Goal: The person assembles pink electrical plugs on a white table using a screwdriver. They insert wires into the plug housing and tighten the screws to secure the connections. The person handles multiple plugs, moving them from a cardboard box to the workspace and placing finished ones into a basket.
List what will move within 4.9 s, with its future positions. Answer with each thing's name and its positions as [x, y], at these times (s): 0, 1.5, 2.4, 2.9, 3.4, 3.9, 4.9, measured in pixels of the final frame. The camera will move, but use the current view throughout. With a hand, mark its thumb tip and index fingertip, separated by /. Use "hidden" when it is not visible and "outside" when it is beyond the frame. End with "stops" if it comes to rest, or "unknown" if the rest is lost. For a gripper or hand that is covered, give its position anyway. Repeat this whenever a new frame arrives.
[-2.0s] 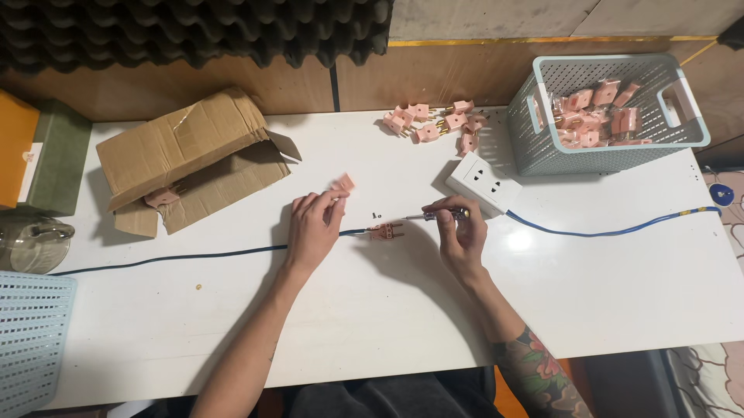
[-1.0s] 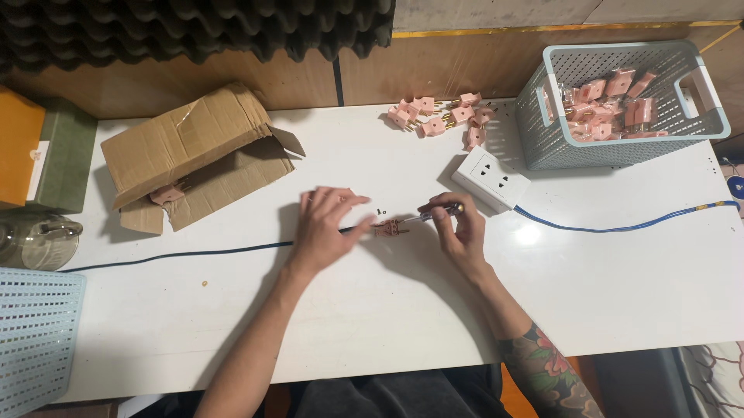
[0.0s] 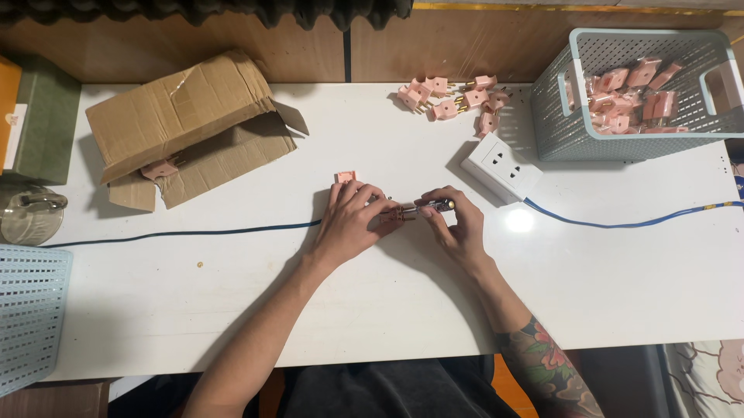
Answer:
right hand: [423, 207]/[425, 199] [415, 219]/[413, 199] [426, 212]/[419, 196] [422, 215]/[416, 197] [423, 212]/[418, 193] [425, 209]/[422, 183] [416, 214]/[420, 185]

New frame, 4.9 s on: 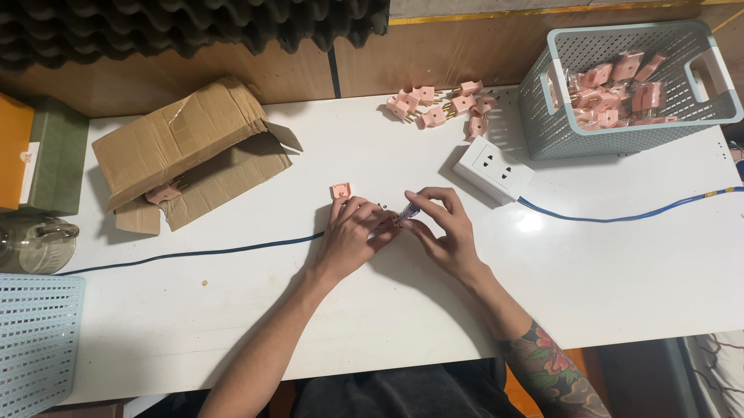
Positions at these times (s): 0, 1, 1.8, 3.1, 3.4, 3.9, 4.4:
clear-handled tester screwdriver: [408, 212] [410, 213] [434, 198] [420, 206] [417, 209] [421, 209] hidden
right hand: [408, 220]/[409, 192] [415, 217]/[409, 195] [448, 194]/[457, 170] [422, 210]/[425, 191] [423, 213]/[416, 196] [434, 212]/[429, 191] [407, 217]/[406, 201]

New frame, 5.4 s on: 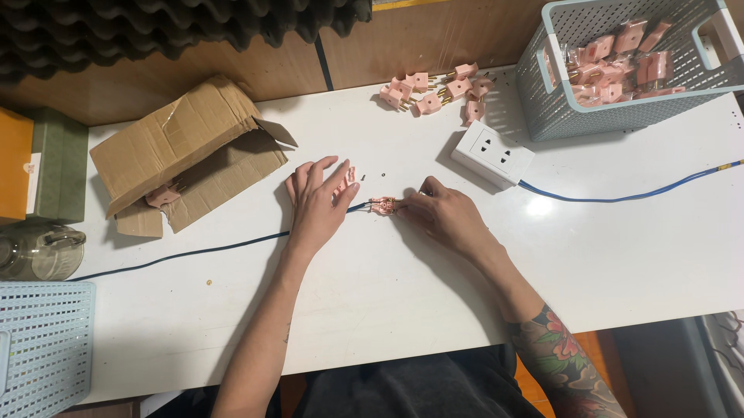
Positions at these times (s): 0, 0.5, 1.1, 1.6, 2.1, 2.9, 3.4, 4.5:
clear-handled tester screwdriver: hidden hidden hidden hidden hidden [451, 178] [422, 188] [414, 191]
left hand: [358, 186]/[349, 166] [389, 225]/[388, 199] [393, 222]/[389, 208] stops
right hand: [410, 216]/[404, 205] [412, 219]/[410, 207] [412, 219]/[410, 211] [415, 219]/[411, 210] [416, 218]/[411, 209] [437, 185]/[444, 141] [429, 191]/[426, 163] [418, 197]/[411, 176]

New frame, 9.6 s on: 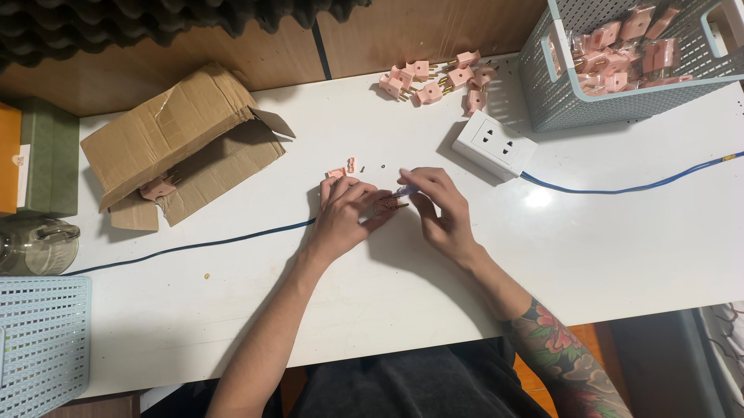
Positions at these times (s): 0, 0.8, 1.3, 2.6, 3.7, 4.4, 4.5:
right hand: [413, 194]/[402, 172] [411, 195]/[405, 170] [409, 199]/[409, 174] [403, 211]/[395, 199] [409, 201]/[401, 185] [409, 198]/[402, 175] [414, 195]/[405, 171]

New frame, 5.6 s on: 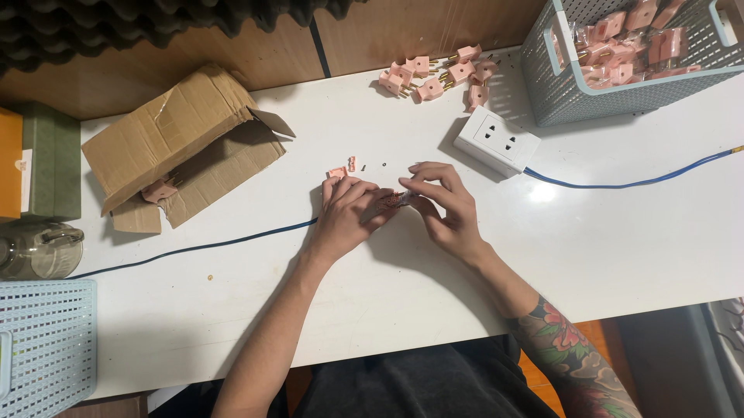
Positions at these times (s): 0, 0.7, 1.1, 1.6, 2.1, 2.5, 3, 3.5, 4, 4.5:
clear-handled tester screwdriver: [406, 199] [403, 199] [410, 192] [412, 192] [412, 192] [412, 192] [412, 193] [438, 141] [405, 155] [404, 154]
left hand: [397, 214]/[393, 192] [395, 214]/[392, 191] [397, 213]/[393, 191] [398, 214]/[394, 191] [396, 214]/[393, 192] [397, 213]/[393, 191] [398, 214]/[394, 191] [397, 210]/[391, 184] [385, 200]/[392, 186] [379, 197]/[389, 187]
right hand: [411, 197]/[403, 181] [411, 197]/[402, 186] [417, 194]/[402, 175] [422, 191]/[406, 175] [417, 196]/[408, 173] [419, 193]/[409, 171] [423, 193]/[407, 171] [457, 152]/[463, 138] [427, 176]/[418, 159] [391, 213]/[394, 195]

